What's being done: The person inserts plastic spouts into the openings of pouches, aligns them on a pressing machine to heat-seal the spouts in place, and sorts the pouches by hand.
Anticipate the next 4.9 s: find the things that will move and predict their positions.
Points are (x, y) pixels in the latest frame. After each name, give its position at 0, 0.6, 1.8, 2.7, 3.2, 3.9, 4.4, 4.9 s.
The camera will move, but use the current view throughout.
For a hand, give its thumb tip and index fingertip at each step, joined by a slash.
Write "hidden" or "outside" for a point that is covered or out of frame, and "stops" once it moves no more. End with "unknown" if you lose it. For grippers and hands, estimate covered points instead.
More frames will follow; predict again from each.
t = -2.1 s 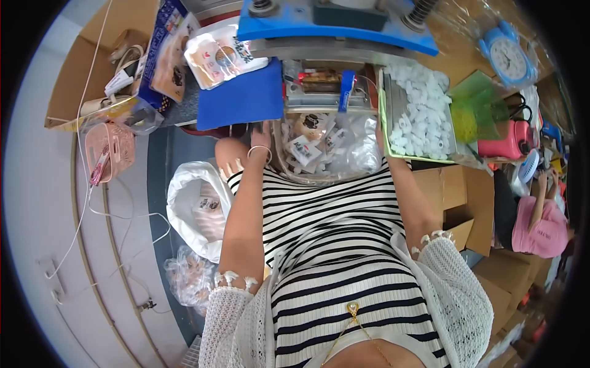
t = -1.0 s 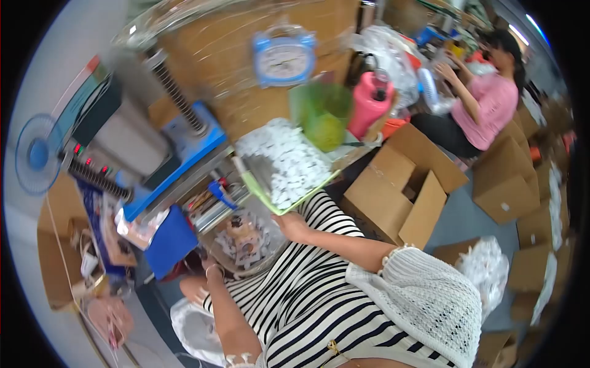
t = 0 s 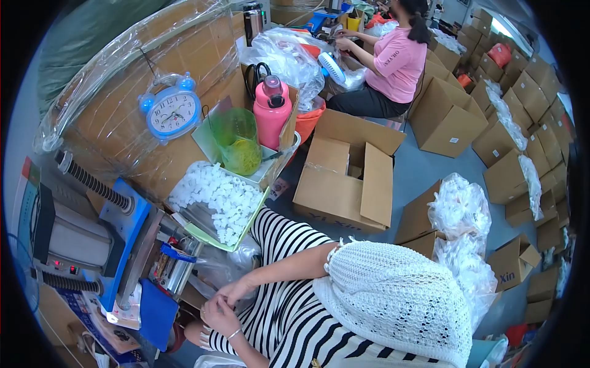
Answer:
clear plastic bag filled with pouches: (218, 274) (220, 273) (232, 285) (215, 288) (222, 281) (227, 282) (228, 280) (222, 275)
left hand: (220, 298)/(217, 300) (208, 291)/(206, 287) (201, 282)/(205, 278) (196, 292)/(190, 287) (203, 289)/(198, 284) (204, 286)/(200, 281) (217, 284)/(210, 276) (215, 282)/(218, 280)
right hand: (222, 308)/(215, 309) (210, 281)/(208, 277) (218, 284)/(216, 282) (205, 300)/(203, 297) (207, 292)/(208, 293) (208, 284)/(213, 285) (213, 283)/(214, 283) (221, 280)/(219, 277)

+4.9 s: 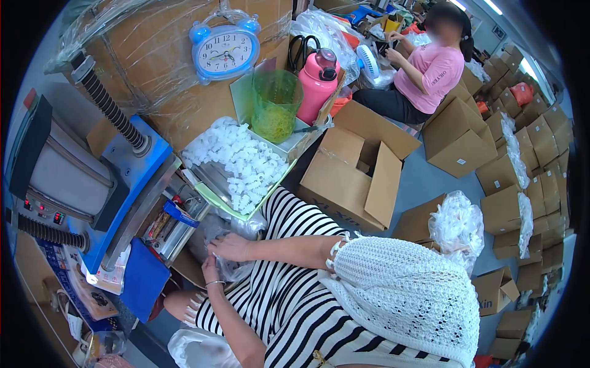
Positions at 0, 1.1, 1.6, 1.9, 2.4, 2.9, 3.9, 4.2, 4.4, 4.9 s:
clear plastic bag filled with pouches: (221, 247) (216, 248) (211, 256) (219, 266) (222, 282) (220, 283) (205, 304) outside outside outside
left hand: (212, 252)/(214, 250) (197, 255)/(202, 253) (196, 250)/(194, 253) (248, 297)/(242, 295) (251, 310)/(245, 307) (254, 310)/(248, 307) (223, 360)/(222, 358) outside outside (257, 290)/(241, 283)
right hand: (221, 251)/(218, 248) (233, 271)/(233, 271) (212, 242)/(215, 242) (199, 216)/(203, 206) (192, 237)/(189, 223) (230, 256)/(224, 251) outside outside (247, 343)/(237, 352) (252, 174)/(248, 169)

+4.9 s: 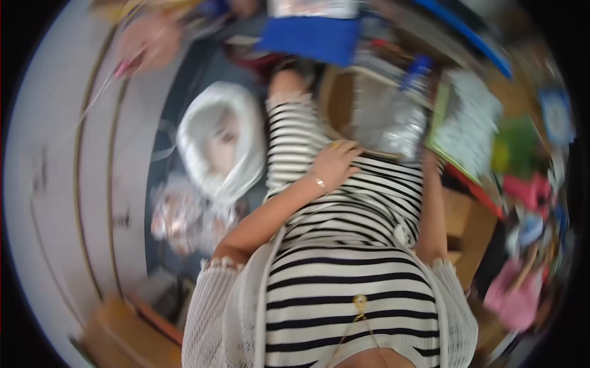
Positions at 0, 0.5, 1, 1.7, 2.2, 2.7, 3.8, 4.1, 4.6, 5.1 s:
empty clear plastic bag: hidden (390, 132) (413, 153) (401, 149) (399, 144) (391, 133) (371, 120) (365, 120) (367, 121) (373, 122)
left hand: (356, 169)/(360, 150) (376, 175)/(386, 153) (407, 157)/(416, 143) (417, 124)/(418, 123) (403, 117)/(402, 118) (389, 119)/(390, 117) (314, 123)/(312, 111) (314, 105)/(306, 104) (328, 61)/(324, 55) (376, 123)/(379, 118)
right hand: (432, 134)/(436, 129) (429, 115)/(438, 111) (455, 127)/(458, 113) (433, 134)/(438, 123) (428, 135)/(426, 134) (409, 131)/(410, 130) (418, 155)/(420, 150) (432, 128)/(438, 122) (438, 127)/(445, 122) (430, 136)/(433, 131)

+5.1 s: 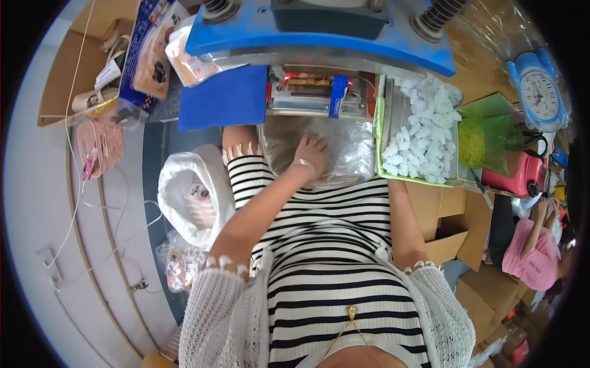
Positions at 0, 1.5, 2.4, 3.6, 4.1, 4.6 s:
stack of printed pouches: (200, 198) (200, 193) (294, 185) (394, 221) (383, 215) (374, 213)
left hand: (323, 153)/(327, 145) (200, 191)/(194, 194) (278, 197)/(281, 175) (401, 218)/(406, 208) (380, 218)/(386, 217) (380, 206)/(383, 212)
right hand: (387, 145)/(390, 137) (351, 176)/(351, 174) (402, 221)/(402, 215) (400, 205)/(396, 197) (397, 205)/(400, 202) (398, 204)/(399, 205)

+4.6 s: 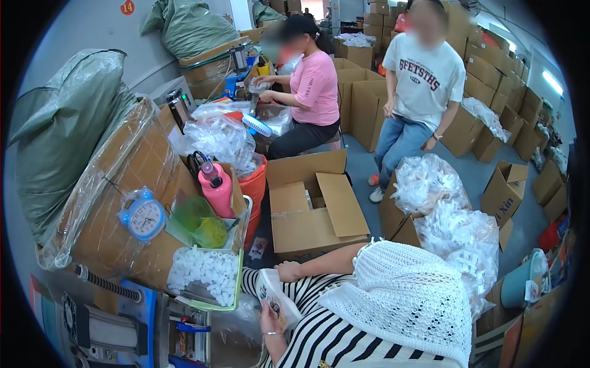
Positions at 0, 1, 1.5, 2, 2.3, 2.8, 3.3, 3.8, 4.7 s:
stack of printed pouches: (277, 299) (289, 296) (288, 292) (287, 293) (287, 294) (286, 294) (280, 313) (290, 301) (274, 313)
left hand: (262, 301)/(269, 295) (278, 295)/(288, 292) (278, 294)/(288, 292) unknown
right hand: (271, 278)/(277, 272) (333, 97)/(335, 94) (302, 247)/(301, 246) (306, 268)/(305, 267) (306, 269)/(304, 268) (307, 269)/(306, 267) (249, 262)/(248, 270) (283, 275)/(280, 272) (272, 285)/(274, 285)

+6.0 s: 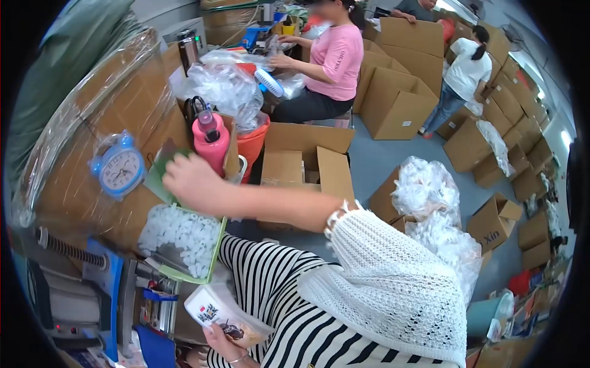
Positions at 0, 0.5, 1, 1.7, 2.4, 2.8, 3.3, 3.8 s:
stack of printed pouches: (226, 317) (223, 302) (210, 309) (232, 325) (232, 334) (236, 328) (229, 323) (237, 348)
left hand: (215, 323)/(209, 314) (213, 314)/(213, 309) (209, 326)/(207, 321) (226, 341)/(221, 332) (230, 346)/(226, 336) (231, 341)/(228, 333) (219, 348)/(217, 341) (228, 359)/(227, 353)
right hand: (176, 195)/(181, 189) (219, 285)/(225, 299) (215, 298)/(214, 296) (220, 317)/(217, 317) (218, 324)/(215, 324) (227, 321)/(224, 317) (227, 306)/(222, 304) (240, 335)/(225, 341)

